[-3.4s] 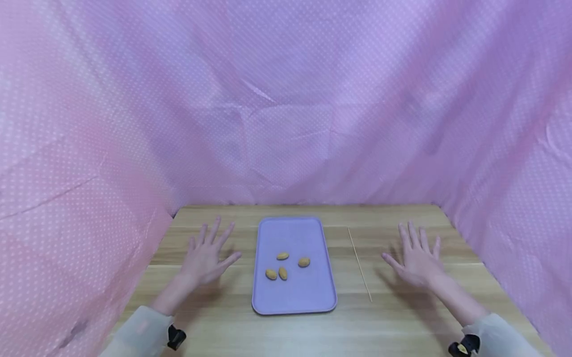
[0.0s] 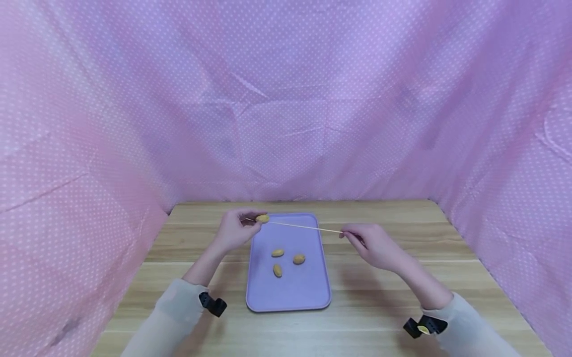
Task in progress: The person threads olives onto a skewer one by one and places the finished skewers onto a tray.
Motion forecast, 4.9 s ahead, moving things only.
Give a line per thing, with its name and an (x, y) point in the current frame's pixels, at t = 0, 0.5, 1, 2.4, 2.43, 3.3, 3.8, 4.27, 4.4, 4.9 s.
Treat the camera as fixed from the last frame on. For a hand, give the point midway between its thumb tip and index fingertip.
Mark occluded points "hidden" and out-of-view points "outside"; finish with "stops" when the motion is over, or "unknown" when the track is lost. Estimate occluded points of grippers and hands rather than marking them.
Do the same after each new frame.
thin wooden skewer: (310, 228) (308, 225) (310, 224) (300, 213) (300, 213) (291, 209) (286, 210) (282, 209) stops
yellow olive: (262, 218) (261, 216) (263, 218) (265, 201) (264, 201) (268, 201) (269, 202) (271, 203) stops
left hand: (260, 220) (259, 219) (264, 219) (261, 203) (261, 203) (265, 203) (266, 205) (269, 206) (270, 206) (273, 209)
right hand: (343, 238) (341, 235) (343, 233) (334, 226) (333, 226) (325, 221) (318, 221) (314, 221) stops

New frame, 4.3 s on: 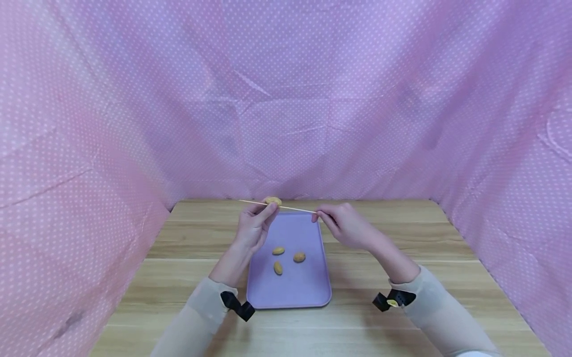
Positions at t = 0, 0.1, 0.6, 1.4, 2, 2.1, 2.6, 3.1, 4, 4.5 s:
thin wooden skewer: (283, 207) (283, 207) (279, 207) (276, 208) (274, 213) (274, 213) (273, 212) (287, 206) (306, 203) (304, 202)
yellow olive: (273, 201) (274, 201) (276, 203) (284, 205) (291, 210) (292, 211) (298, 212) (316, 207) (331, 206) (329, 204)
yellow olive: (278, 269) (278, 269) (278, 269) (278, 269) (278, 269) (278, 269) (278, 269) (278, 269) (270, 208) (259, 191)
left hand: (271, 204) (271, 204) (274, 207) (283, 210) (290, 213) (291, 214) (300, 215) (286, 244) (269, 212) (261, 192)
right hand: (315, 219) (314, 219) (311, 219) (308, 221) (309, 225) (309, 225) (307, 226) (323, 219) (338, 219) (336, 216)

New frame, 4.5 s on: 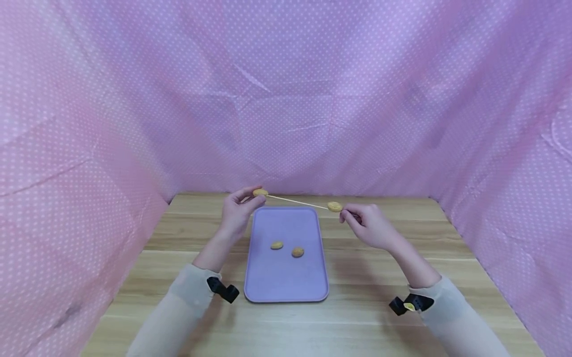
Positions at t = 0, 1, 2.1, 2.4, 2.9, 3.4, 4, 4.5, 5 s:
thin wooden skewer: (307, 204) (308, 209) (299, 206) (296, 206) (295, 208) (294, 208) (292, 208) (289, 209) (299, 204)
yellow olive: (334, 206) (337, 211) (327, 208) (325, 208) (323, 210) (321, 209) (319, 209) (316, 210) (326, 206)
yellow olive: (260, 192) (270, 201) (280, 200) (282, 202) (290, 204) (296, 205) (301, 207) (302, 208) (312, 205)
left hand: (262, 193) (264, 202) (274, 202) (277, 204) (284, 207) (289, 209) (294, 210) (296, 211) (309, 240)
right hand: (342, 219) (344, 224) (333, 220) (330, 220) (328, 221) (326, 220) (324, 220) (321, 222) (331, 219)

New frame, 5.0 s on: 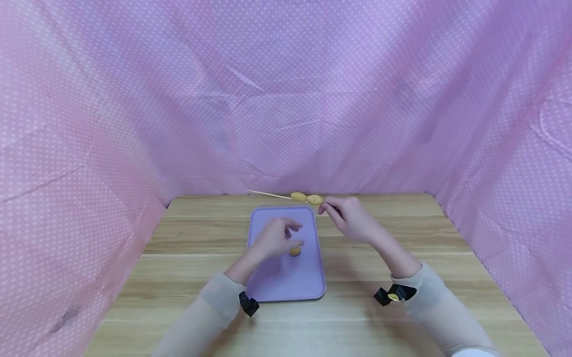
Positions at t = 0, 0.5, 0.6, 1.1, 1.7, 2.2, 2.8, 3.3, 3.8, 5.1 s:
thin wooden skewer: (289, 197) (296, 208) (300, 209) (304, 211) (299, 211) (300, 210) (298, 209) (299, 210) (296, 208) (289, 208)
yellow olive: (315, 199) (323, 208) (326, 209) (332, 212) (327, 210) (330, 211) (328, 211) (328, 211) (325, 210) (316, 212)
yellow olive: (299, 196) (307, 205) (310, 207) (317, 210) (312, 210) (313, 209) (311, 209) (311, 208) (308, 208) (300, 208)
yellow olive: (294, 251) (296, 251) (296, 245) (258, 201) (258, 206) (258, 203) (258, 200) (261, 199) (262, 197) (266, 200)
left hand: (301, 234) (295, 253) (295, 246) (256, 205) (254, 209) (255, 207) (252, 200) (254, 200) (255, 200) (261, 204)
right hand: (320, 211) (330, 219) (333, 220) (338, 223) (333, 222) (336, 222) (335, 223) (335, 223) (331, 222) (321, 224)

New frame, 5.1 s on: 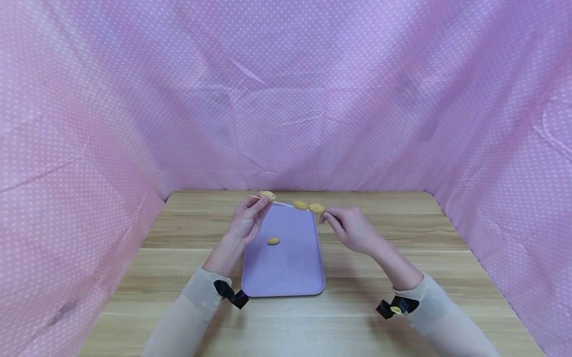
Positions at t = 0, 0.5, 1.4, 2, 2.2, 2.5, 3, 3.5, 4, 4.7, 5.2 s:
thin wooden skewer: (290, 204) (288, 204) (285, 205) (286, 204) (286, 203) (286, 203) (287, 207) (291, 212) (307, 209) (314, 214) (309, 209)
yellow olive: (316, 208) (316, 207) (313, 208) (313, 209) (313, 208) (313, 208) (315, 210) (315, 219) (332, 214) (342, 218) (336, 213)
yellow olive: (300, 204) (300, 204) (296, 204) (297, 205) (297, 204) (297, 204) (299, 206) (300, 212) (317, 210) (326, 215) (321, 209)
yellow olive: (267, 195) (271, 196) (275, 198) (279, 198) (280, 199) (282, 198) (283, 201) (286, 205) (301, 206) (310, 211) (304, 206)
yellow olive: (273, 241) (273, 241) (273, 241) (273, 241) (273, 241) (273, 241) (273, 241) (273, 241) (273, 241) (268, 202) (262, 197)
left hand: (262, 199) (266, 200) (270, 202) (275, 203) (276, 203) (277, 202) (279, 204) (281, 207) (272, 240) (268, 207) (261, 199)
right hand: (321, 220) (320, 220) (317, 221) (318, 221) (317, 221) (317, 221) (320, 223) (320, 233) (339, 227) (347, 230) (342, 225)

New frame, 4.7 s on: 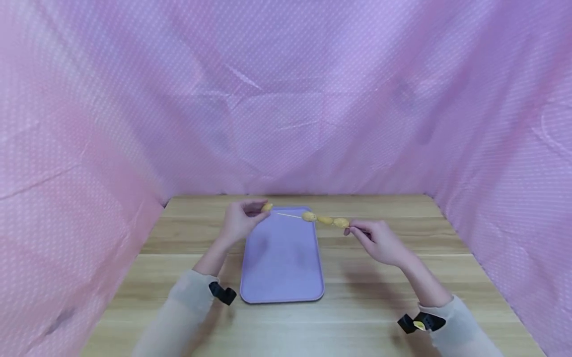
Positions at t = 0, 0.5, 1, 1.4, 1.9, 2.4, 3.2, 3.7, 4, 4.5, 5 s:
thin wooden skewer: (314, 219) (308, 214) (307, 213) (307, 213) (307, 214) (306, 214) (302, 214) (301, 215) (298, 213) (294, 213) (292, 213)
yellow olive: (341, 222) (336, 217) (335, 216) (336, 216) (336, 216) (334, 217) (331, 217) (331, 218) (328, 215) (323, 214) (320, 216)
yellow olive: (325, 219) (320, 214) (319, 213) (320, 214) (318, 214) (317, 215) (314, 214) (314, 215) (311, 213) (306, 212) (303, 212)
yellow olive: (309, 216) (303, 211) (303, 210) (303, 211) (302, 211) (300, 211) (297, 210) (297, 212) (294, 210) (289, 209) (286, 209)
right hand: (347, 234) (342, 229) (342, 229) (342, 228) (341, 229) (340, 229) (336, 229) (337, 229) (333, 227) (328, 226) (324, 229)

